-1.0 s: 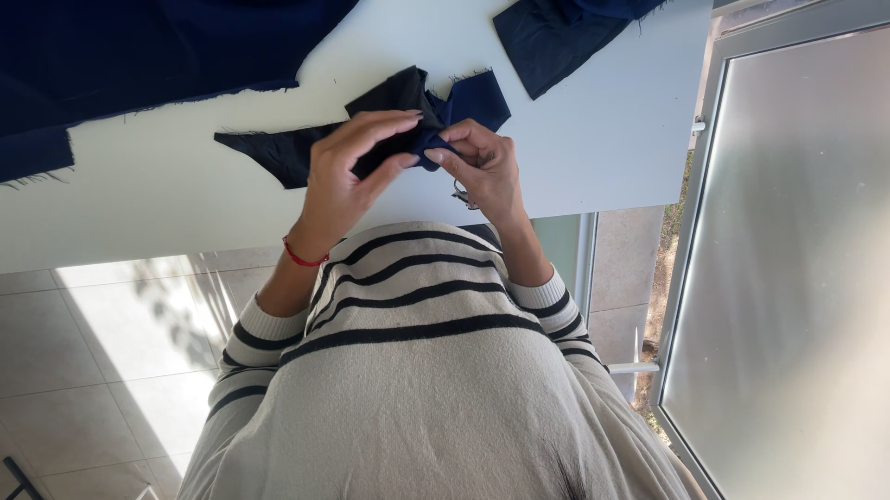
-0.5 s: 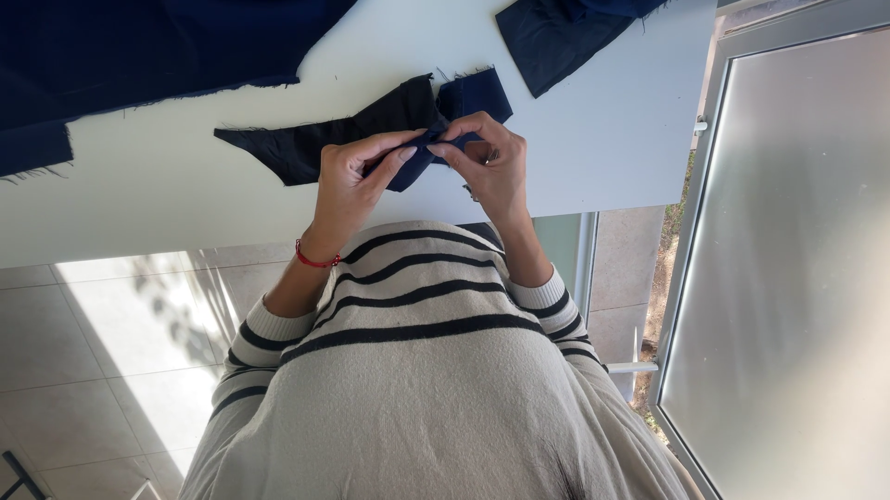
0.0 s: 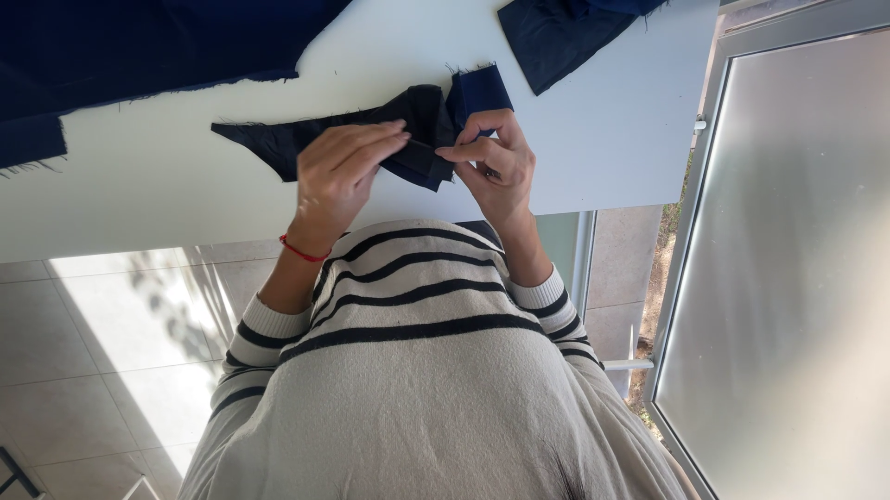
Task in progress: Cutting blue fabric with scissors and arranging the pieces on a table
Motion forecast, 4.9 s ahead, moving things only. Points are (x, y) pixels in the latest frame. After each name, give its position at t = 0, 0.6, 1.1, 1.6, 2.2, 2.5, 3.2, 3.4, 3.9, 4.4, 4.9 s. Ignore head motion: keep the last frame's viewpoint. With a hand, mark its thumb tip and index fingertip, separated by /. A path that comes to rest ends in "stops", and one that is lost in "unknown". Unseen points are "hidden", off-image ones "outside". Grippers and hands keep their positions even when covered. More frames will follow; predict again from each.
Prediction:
navy fabric piece with dark lining and pointed tip: (414, 128) (412, 98) (399, 101) (380, 109) (389, 111) stops
left hand: (386, 136)/(407, 137) (333, 47)/(375, 47) (336, 109)/(322, 80) (352, 132)/(325, 86) (342, 116)/(331, 90) stops
right hand: (455, 141)/(441, 146) (481, 147)/(473, 151) (517, 97)/(519, 97) (395, 70)/(373, 49) (402, 48)/(406, 42) (416, 49)/(417, 45) stops

